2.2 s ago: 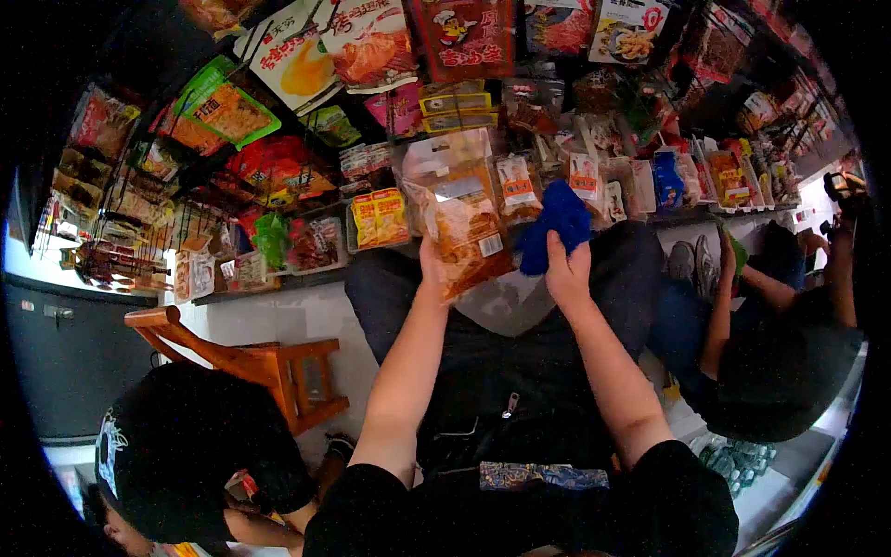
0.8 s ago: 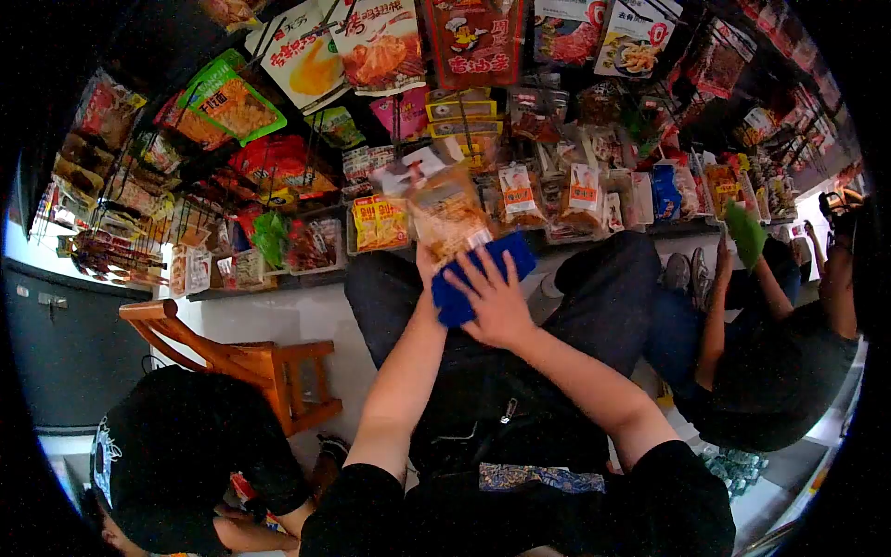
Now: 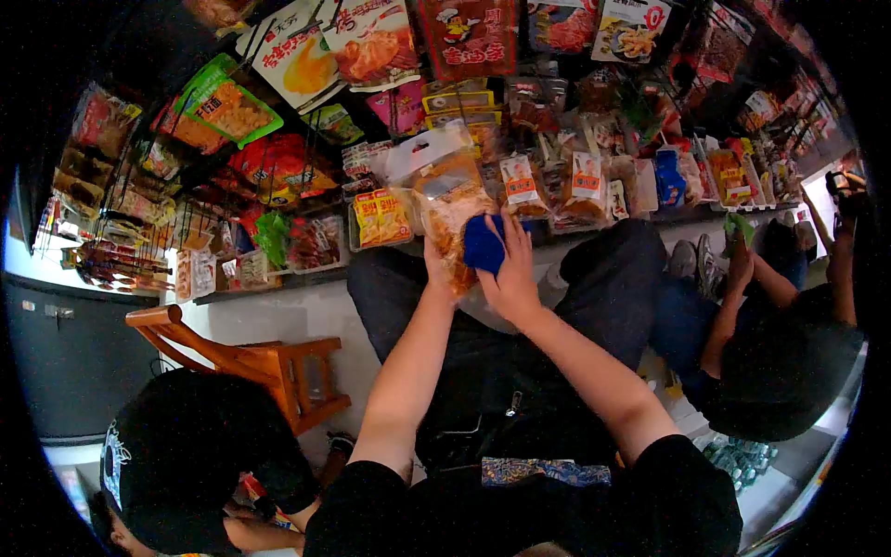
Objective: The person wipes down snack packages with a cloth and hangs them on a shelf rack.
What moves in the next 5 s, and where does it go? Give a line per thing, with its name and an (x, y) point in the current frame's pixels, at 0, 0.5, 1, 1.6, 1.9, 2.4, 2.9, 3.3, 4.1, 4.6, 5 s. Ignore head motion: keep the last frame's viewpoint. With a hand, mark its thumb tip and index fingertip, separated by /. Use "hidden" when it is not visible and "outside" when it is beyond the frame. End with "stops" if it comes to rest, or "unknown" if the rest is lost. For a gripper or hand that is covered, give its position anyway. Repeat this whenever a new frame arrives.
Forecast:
clear snack bag with orange-white label: (448, 205) (456, 208) (483, 224) (490, 216) (495, 220) stops
blue cloth: (484, 242) (507, 231) (534, 237) (541, 229) (543, 234) (542, 231) (539, 232) (553, 239) (550, 235) (548, 235) (541, 236)
left hand: (432, 223)/(464, 207) (447, 228)/(469, 211) (453, 227)/(471, 228) (471, 230)/(482, 218) (474, 233)/(484, 221) stops
right hand: (480, 265)/(492, 217) (500, 241)/(509, 218) (529, 217)/(522, 221) (541, 213)/(536, 214) (537, 216)/(534, 216) (533, 217)/(526, 218) (528, 224)/(524, 227) (551, 214)/(544, 213) (541, 218)/(536, 217) (539, 219)/(535, 218) (530, 223)/(526, 224)

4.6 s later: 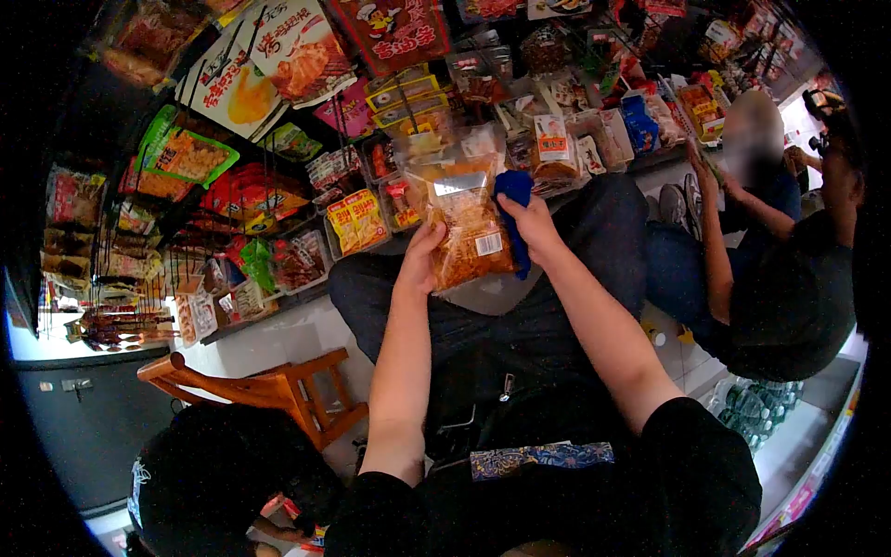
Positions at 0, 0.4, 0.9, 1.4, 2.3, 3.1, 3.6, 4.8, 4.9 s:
blue cloth: (514, 209) (507, 211) (513, 199) (517, 193) (513, 190) (512, 197) (511, 200) (507, 210) (506, 210)
left hand: (439, 222)/(447, 211) (439, 223)/(446, 209) (436, 225)/(442, 212) (409, 216)/(425, 213) (417, 217)/(442, 208) (410, 211)/(437, 203) (421, 212)/(444, 207) (418, 212)/(436, 205) (418, 212)/(436, 206)

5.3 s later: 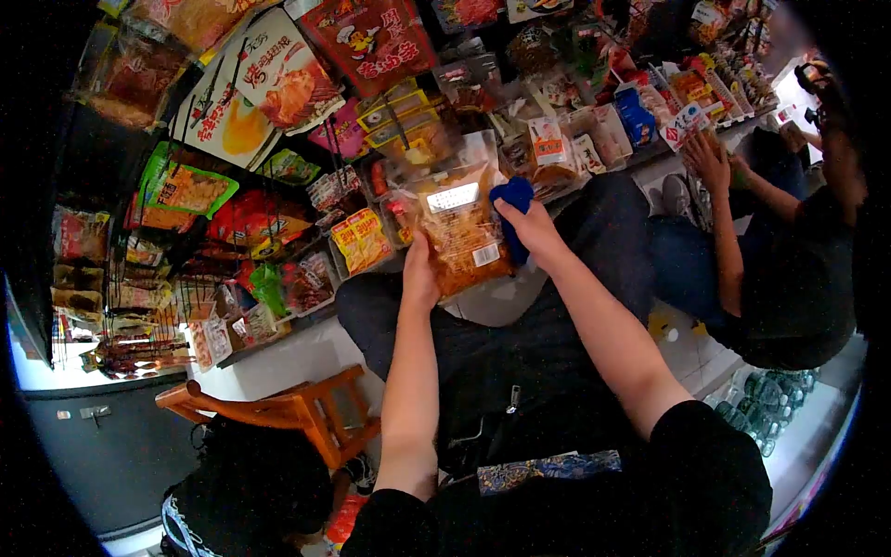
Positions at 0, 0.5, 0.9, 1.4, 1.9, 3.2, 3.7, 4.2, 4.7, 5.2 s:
left hand: (416, 228)/(435, 223) (413, 232)/(430, 221) (408, 234)/(426, 224) (413, 233)/(430, 228) (412, 228)/(416, 223) (404, 230)/(428, 219) (400, 235)/(416, 226) (412, 231)/(420, 228) stops

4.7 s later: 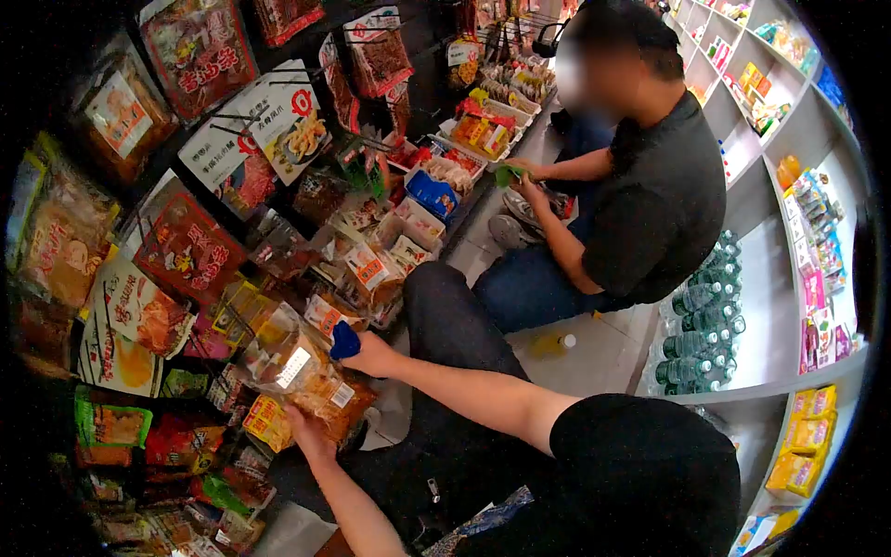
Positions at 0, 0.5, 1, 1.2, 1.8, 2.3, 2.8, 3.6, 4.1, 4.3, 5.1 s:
clear snack bag with orange-white label: (309, 376) (307, 381) (309, 383) (304, 382) (295, 367) (300, 362) (298, 357) (338, 393) (338, 386) (335, 397) (319, 394)
blue cloth: (345, 341) (341, 346) (346, 347) (347, 340) (333, 400) (327, 396) (318, 395) (304, 393) (299, 394) (287, 356) (312, 368)
left hand: (285, 406)/(295, 395) (280, 408)/(298, 394) (284, 409)/(296, 389) (276, 405)/(294, 385) (287, 405)/(309, 385) (291, 410)/(316, 389) (289, 410)/(315, 381) (324, 400)/(311, 382) (333, 399)/(317, 385) (333, 401)/(317, 385) (322, 405)/(300, 382)
right hand: (340, 361)/(346, 356) (335, 365)/(338, 359) (335, 369)/(338, 353) (334, 347)/(337, 341) (346, 449)/(328, 418) (344, 443)/(316, 414) (343, 439)/(299, 410) (310, 435)/(288, 404) (307, 429)/(278, 401) (289, 382)/(281, 351) (313, 390)/(302, 356)

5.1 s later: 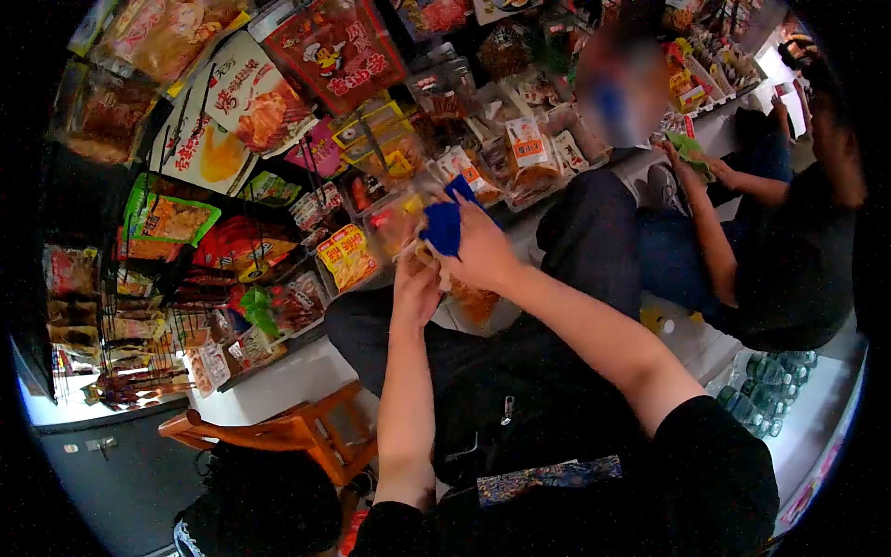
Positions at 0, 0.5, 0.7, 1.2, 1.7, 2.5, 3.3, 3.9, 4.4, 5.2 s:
clear snack bag with orange-white label: (437, 251) (434, 250) (422, 244) (425, 233) (415, 232) (422, 233) (419, 241) (382, 227) (382, 244) (395, 202)
blue cloth: (447, 220) (445, 233) (427, 232) (428, 275) (435, 274) (451, 275) (445, 279) (434, 241) (428, 212) (431, 232)
left hand: (436, 265)/(419, 230) (419, 254)/(420, 233) (383, 253)/(417, 234) (374, 260)/(403, 240) (376, 258)/(394, 247) (366, 262)/(389, 246) (377, 273)/(394, 257) (368, 252)/(384, 226) (382, 260)/(391, 246) (381, 241)/(408, 219)
right hand: (435, 244)/(441, 202) (435, 258)/(436, 212) (414, 279)/(411, 237) (438, 316)/(409, 282) (438, 324)/(415, 283) (455, 327)/(435, 297) (441, 330)/(424, 311) (426, 272)/(428, 228) (415, 234)/(420, 212) (411, 284)/(403, 238)

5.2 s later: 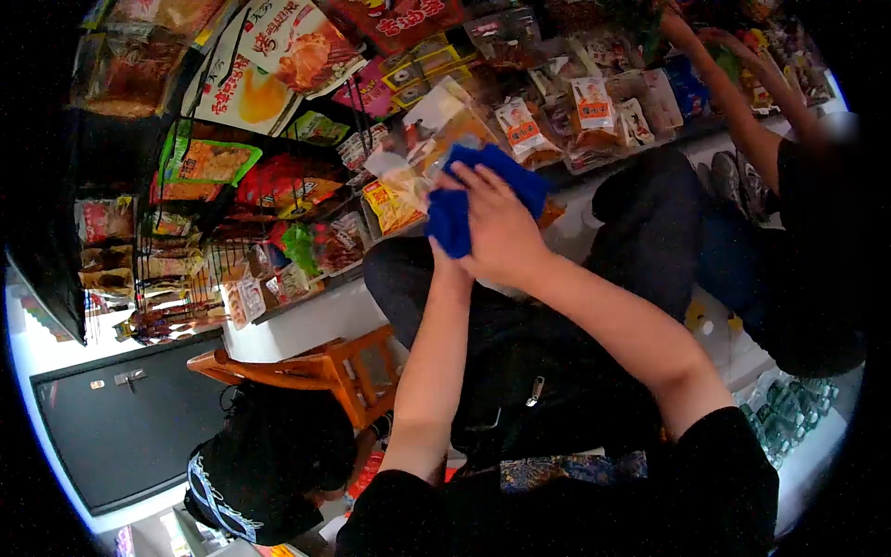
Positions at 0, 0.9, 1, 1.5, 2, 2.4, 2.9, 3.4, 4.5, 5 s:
clear snack bag with orange-white label: (445, 153) (431, 187) (430, 183) (430, 182) (432, 180) (437, 169) (500, 129) (470, 39) hidden hidden
blue cloth: (480, 195) (507, 180) (516, 181) (581, 27) (507, 55) (530, 53) stops
left hand: (426, 195)/(458, 172) (420, 213)/(439, 185) (414, 211)/(430, 187) (404, 215)/(425, 190) (414, 218)/(430, 197) (422, 197)/(449, 162) (460, 173)/(451, 145) (441, 97)/(380, 104) unknown
right hand: (454, 245)/(450, 195) (494, 192)/(500, 177) (500, 193)/(509, 188) (548, 38)/(560, 27) (501, 74)/(504, 40) (444, 266)/(455, 160) (571, 154)/(549, 115) (569, 41)/(585, 37) unknown

